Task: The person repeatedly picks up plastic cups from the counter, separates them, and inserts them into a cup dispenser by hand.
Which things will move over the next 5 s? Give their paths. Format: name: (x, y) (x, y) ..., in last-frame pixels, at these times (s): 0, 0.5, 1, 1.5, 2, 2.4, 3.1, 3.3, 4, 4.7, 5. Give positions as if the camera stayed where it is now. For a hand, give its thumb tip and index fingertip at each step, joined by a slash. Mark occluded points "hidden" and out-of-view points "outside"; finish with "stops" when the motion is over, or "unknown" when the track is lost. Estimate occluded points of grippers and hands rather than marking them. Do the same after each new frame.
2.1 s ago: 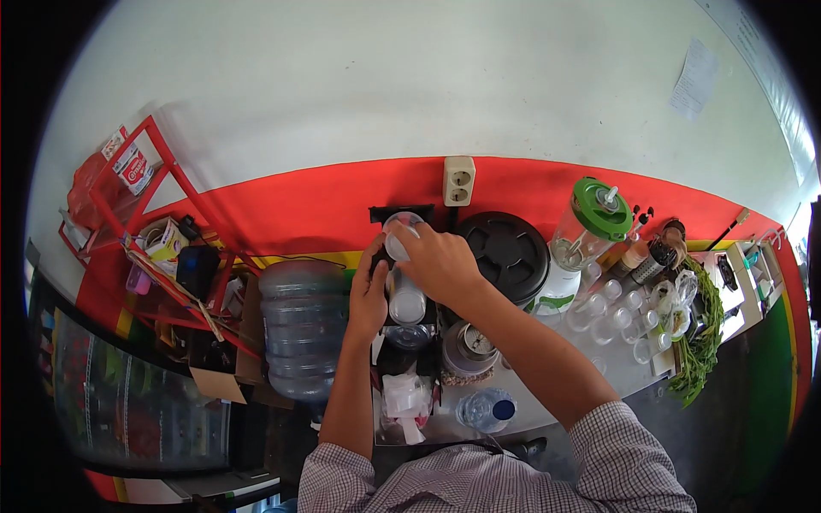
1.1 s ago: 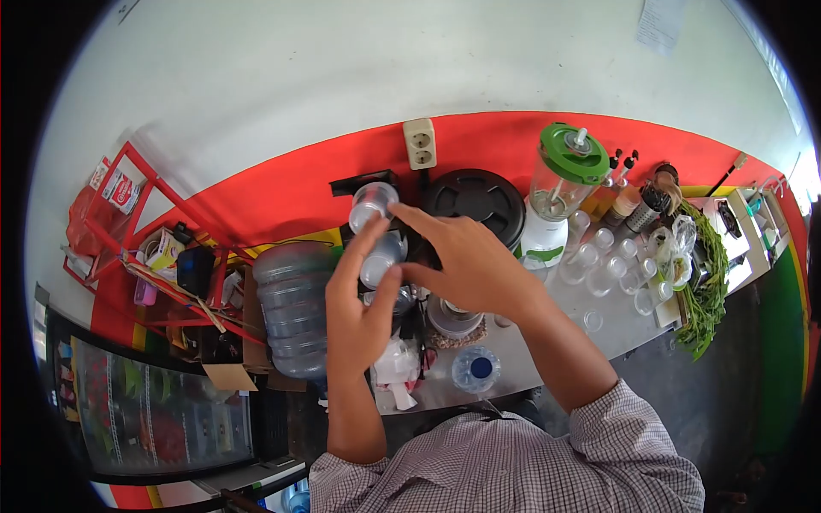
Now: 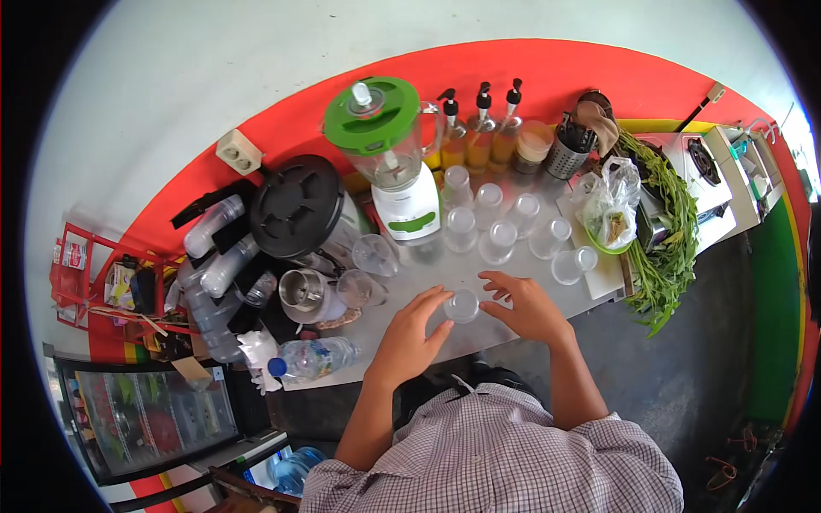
stack of clear plastic cups: (460, 228) (460, 228) (454, 225) (464, 223) (477, 266) (474, 277) (471, 286) (449, 287) (292, 317) (238, 302) (226, 288)
left hand: (449, 327)/(450, 296) (463, 290)/(450, 258) (449, 253)/(440, 230) (432, 256)/(415, 226) (448, 307)/(413, 246) (445, 319)/(415, 263) (439, 332)/(405, 275) (415, 340)/(378, 281) (254, 372)/(224, 317) (210, 313)/(212, 300) (209, 300)/(209, 292)
right hand: (482, 309)/(483, 276) (485, 280)/(485, 246) (455, 241)/(456, 199) (478, 235)/(491, 192) (514, 268)/(508, 238) (509, 281)/(502, 250) (505, 289)/(496, 258) (482, 289)/(473, 258) (314, 326)/(318, 285) (226, 331)/(227, 295) (209, 321)/(210, 286)

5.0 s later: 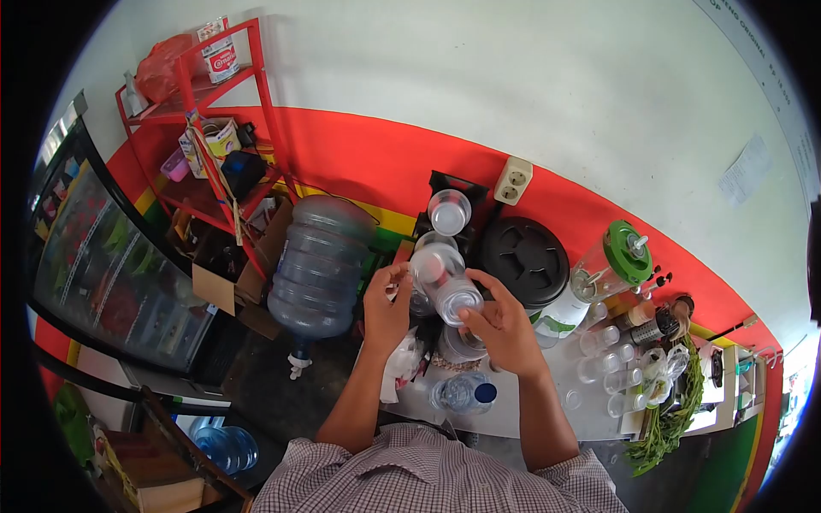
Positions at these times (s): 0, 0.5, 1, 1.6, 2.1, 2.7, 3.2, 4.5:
stack of clear plastic cups: (446, 283) (438, 270) (429, 263) (430, 263) (432, 260) stops
left hand: (407, 277)/(407, 268) (412, 272)/(408, 251) (412, 283)/(409, 252) (408, 283)/(405, 256) (412, 279)/(412, 252) (478, 340)/(484, 318) (598, 394)/(609, 381) (577, 400)/(581, 380)
right hand: (461, 312)/(468, 278) (446, 302)/(454, 261) (433, 276)/(434, 245) (428, 287)/(419, 254) (423, 288)/(432, 244) (518, 366)/(532, 317) (599, 403)/(606, 375) (597, 384)/(616, 357)

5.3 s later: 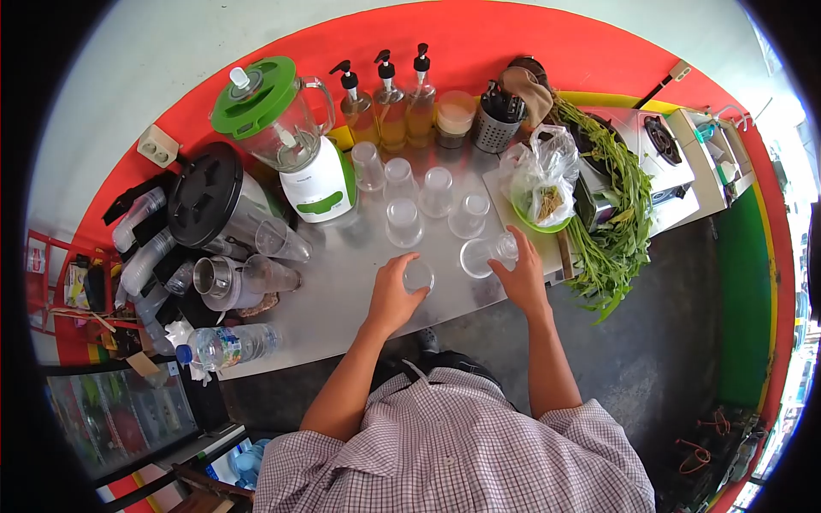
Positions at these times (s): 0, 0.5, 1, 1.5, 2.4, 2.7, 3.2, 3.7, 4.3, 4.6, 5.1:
stack of clear plastic cups: (489, 254) (449, 261) (433, 264) (423, 269) (410, 277) (400, 289) (352, 307) (193, 318) (142, 301) (142, 290) (146, 281)
small clear plastic cup: (417, 274) (410, 281) (398, 283) (388, 289) hidden hidden hidden hidden hidden hidden hidden
left hand: (426, 292)/(416, 256) (420, 297)/(403, 258) (407, 294)/(399, 269) (399, 295)/(394, 278) (385, 306)/(367, 273) (373, 327)/(348, 279) (314, 378)/(273, 315) (170, 404)/(124, 351) (140, 341)/(117, 319) (140, 314)/(124, 293) (147, 300)/(129, 282)
right hand: (493, 260)/(511, 224) (461, 270)/(478, 225) (440, 272)/(453, 224) (425, 283)/(436, 232) (420, 281)/(431, 249) (418, 286)/(418, 257) (368, 330)/(367, 260) (212, 336)/(182, 269) (128, 335)/(104, 294) (129, 332)/(100, 307) (139, 318)/(111, 316)

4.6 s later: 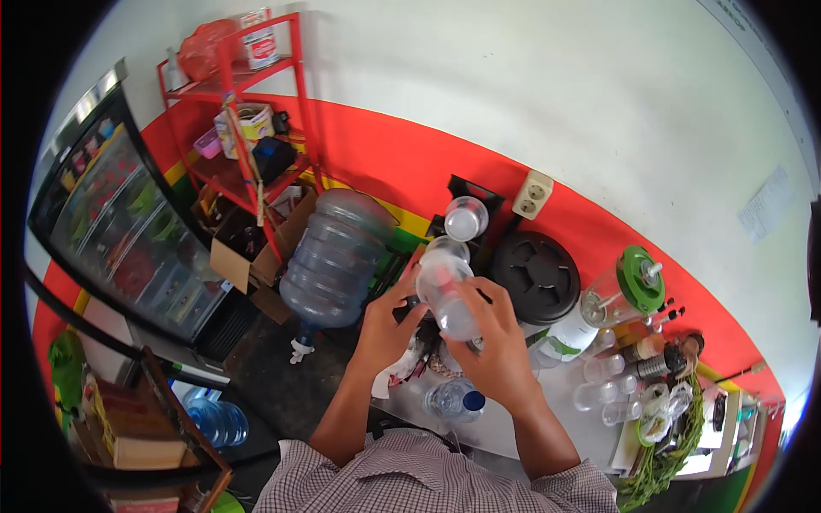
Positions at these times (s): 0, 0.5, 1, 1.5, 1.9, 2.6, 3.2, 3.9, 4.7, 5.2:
stack of clear plastic cups: (450, 294) (432, 278) (427, 269) (436, 266) stops
left hand: (426, 311)/(421, 269) (417, 294)/(413, 256) (424, 291)/(421, 262) (407, 301)/(406, 260) (425, 330)/(424, 290) (608, 411)/(613, 389) (621, 422)/(626, 407) (610, 433)/(617, 413) (637, 426)/(639, 390) (634, 423)/(626, 388)
right hand: (452, 338)/(459, 283) (441, 321)/(413, 284) (439, 293)/(422, 254) (430, 300)/(432, 244) (523, 345)/(545, 300) (610, 410)/(614, 389) (639, 413)/(652, 396) (629, 429)/(646, 409) (660, 419)/(663, 399) (654, 417)/(663, 393)

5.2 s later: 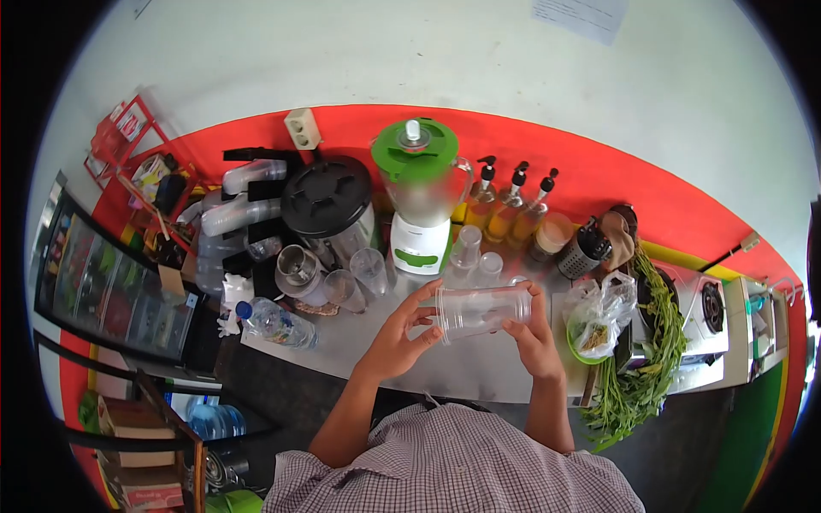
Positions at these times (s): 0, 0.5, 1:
stack of clear plastic cups: (484, 312) (414, 278) (305, 252)
left hand: (444, 331)/(435, 284) (357, 305)/(344, 247) (224, 249)/(243, 218)
right hand: (502, 323)/(517, 286) (426, 295)/(444, 246) (302, 274)/(321, 226)

